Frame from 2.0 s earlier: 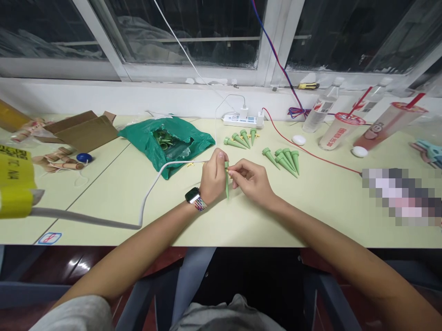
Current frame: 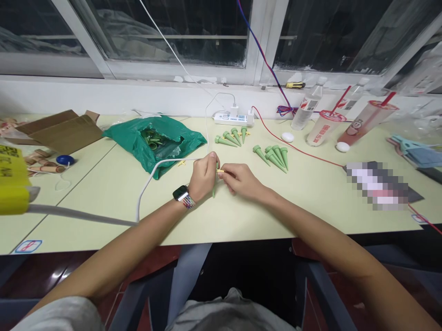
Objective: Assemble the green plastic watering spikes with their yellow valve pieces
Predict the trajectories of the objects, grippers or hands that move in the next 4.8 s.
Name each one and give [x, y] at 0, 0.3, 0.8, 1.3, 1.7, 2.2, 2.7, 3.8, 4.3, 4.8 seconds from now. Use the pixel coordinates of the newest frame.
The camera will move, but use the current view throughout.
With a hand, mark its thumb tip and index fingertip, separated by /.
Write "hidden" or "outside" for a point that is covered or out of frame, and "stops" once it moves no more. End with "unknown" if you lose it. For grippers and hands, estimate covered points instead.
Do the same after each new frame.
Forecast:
green plastic watering spike: [215, 179] [203, 164] [196, 153] [204, 153] [214, 159] [217, 163] [219, 164] stops
yellow valve body: [220, 171] [217, 165] [212, 156] [207, 147] [218, 153] [222, 156] [224, 159] [226, 160] stops
small yellow valve pin: hidden hidden hidden [219, 173] [230, 155] [229, 155] [228, 159] stops
left hand: [215, 153]/[219, 169] [197, 138]/[204, 154] [199, 142]/[196, 148] [208, 149]/[206, 147] [220, 155]/[218, 154] [225, 159]/[223, 157] [229, 160]/[217, 151] [229, 159]/[220, 149] [227, 158]/[219, 150] [230, 160]/[221, 151]
right hand: [220, 174]/[228, 183] [218, 170]/[219, 174] [223, 175]/[210, 170] [221, 173]/[218, 175] [229, 156]/[228, 155] [229, 157]/[226, 156] [227, 160]/[225, 159] [231, 153]/[233, 160] [231, 159]/[229, 160] [230, 158]/[232, 162]

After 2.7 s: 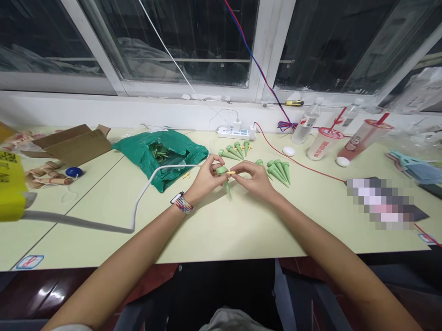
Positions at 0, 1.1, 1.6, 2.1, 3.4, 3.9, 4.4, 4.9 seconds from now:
green plastic watering spike: [224, 177] [225, 176] [225, 176] [227, 177] [232, 176] [235, 182] [234, 184] [239, 183]
yellow valve body: [229, 173] [231, 174] [231, 172] [233, 173] [239, 180] stops
small yellow valve pin: [233, 173] [235, 174] [235, 172] [237, 173] [242, 180] [243, 181] [244, 182] hidden
left hand: [234, 175]/[222, 165] [234, 174]/[225, 164] [232, 173]/[224, 164] [235, 174]/[226, 166] [239, 181]/[234, 171] [244, 181]/[237, 172] [244, 182]/[238, 172] [239, 189]/[242, 178]
right hand: [232, 175]/[230, 173] [236, 167]/[237, 174] [236, 173]/[234, 174] [236, 172]/[237, 177] [241, 173]/[247, 188] [242, 181]/[249, 190] [244, 177]/[249, 185] [238, 175]/[248, 186]

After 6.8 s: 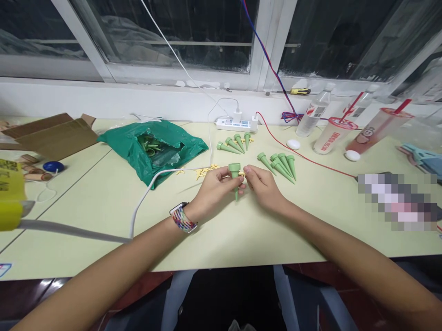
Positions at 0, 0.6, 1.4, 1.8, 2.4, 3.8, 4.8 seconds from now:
left hand: [248, 178]/[246, 178] [246, 175]/[242, 184] [244, 179]/[241, 185] [245, 177]/[234, 187] [246, 176]/[232, 184] [246, 180]/[230, 186] [243, 183]/[235, 187]
right hand: [245, 167]/[251, 183] [242, 173]/[246, 183] [245, 169]/[256, 181] [241, 169]/[248, 183] [240, 169]/[248, 182] [240, 176]/[248, 189] [241, 181]/[246, 188]

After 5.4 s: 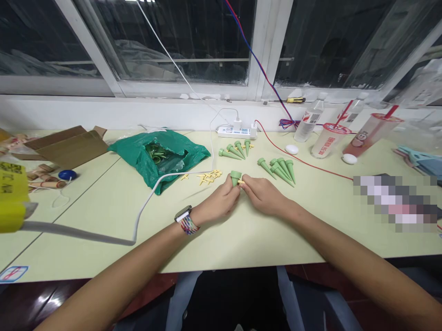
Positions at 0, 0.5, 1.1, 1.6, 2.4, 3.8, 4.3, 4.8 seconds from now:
green plastic watering spike: [235, 178] [234, 173] [235, 165] [256, 140] hidden [251, 148] stops
green plastic watering spike: [265, 165] [265, 165] [265, 165] [265, 165] [265, 165] [259, 165] [235, 169] [215, 148]
yellow valve body: [240, 182] [239, 176] [241, 167] [251, 142] hidden [254, 148] stops
small yellow valve pin: [242, 182] [242, 176] [245, 168] hidden hidden [256, 149] stops
left hand: [241, 185]/[237, 190] [239, 176]/[235, 184] [241, 169]/[241, 177] [240, 178]/[241, 167] [246, 189]/[247, 173] [244, 188]/[247, 180] [236, 172]/[236, 160] [219, 154]/[213, 144]
right hand: [241, 185]/[247, 191] [238, 177]/[247, 186] [233, 180]/[234, 174] [254, 147]/[260, 142] unknown

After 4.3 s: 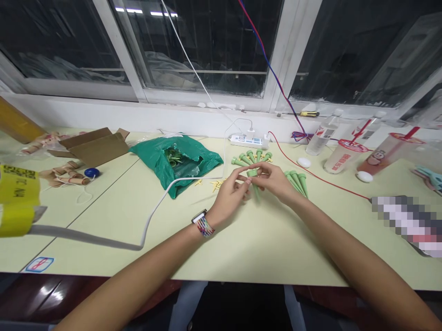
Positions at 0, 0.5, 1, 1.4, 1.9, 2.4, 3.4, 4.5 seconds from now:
green plastic watering spike: [253, 179] [236, 157] [215, 159] [222, 162] [233, 174] [244, 181] [244, 176] [243, 177]
yellow valve body: hidden hidden hidden [226, 194] [242, 185] [246, 180] [247, 177] [244, 177]
left hand: [251, 182]/[251, 169] [235, 162]/[230, 152] [219, 161]/[214, 148] [223, 164]/[222, 158] [234, 173]/[231, 172] [242, 183]/[236, 185] [243, 183]/[237, 183] [245, 186]/[241, 177]
right hand: [249, 177]/[250, 169] [242, 170]/[241, 166] [230, 194]/[226, 194] [226, 195]/[230, 193] [242, 186]/[244, 186] [245, 182]/[248, 177] [250, 179]/[249, 175] [248, 181]/[245, 176]

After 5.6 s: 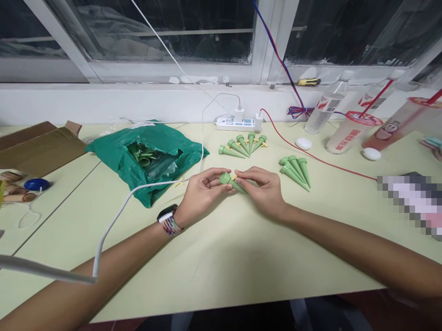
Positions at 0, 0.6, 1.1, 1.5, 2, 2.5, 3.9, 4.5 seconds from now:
green plastic watering spike: [232, 182] [197, 172] [196, 171] [206, 173] [218, 182] [218, 181] stops
yellow valve body: [233, 176] [203, 164] [201, 165] [214, 169] [225, 178] [226, 179] [231, 182] [230, 180]
small yellow valve pin: hidden hidden [226, 185] [231, 184] [237, 181] stops
left hand: [238, 185]/[232, 173] [198, 162]/[203, 153] [197, 163]/[201, 155] [209, 166]/[212, 159] [228, 181]/[224, 168] [230, 183]/[225, 170] [234, 185]/[229, 171] [233, 184]/[228, 171]
right hand: [238, 179]/[234, 174] [229, 193]/[219, 176] [234, 190]/[221, 184] [234, 185]/[228, 187] [233, 183]/[238, 182] [237, 182]/[239, 184] [237, 179]/[239, 193] [238, 179]/[236, 181]

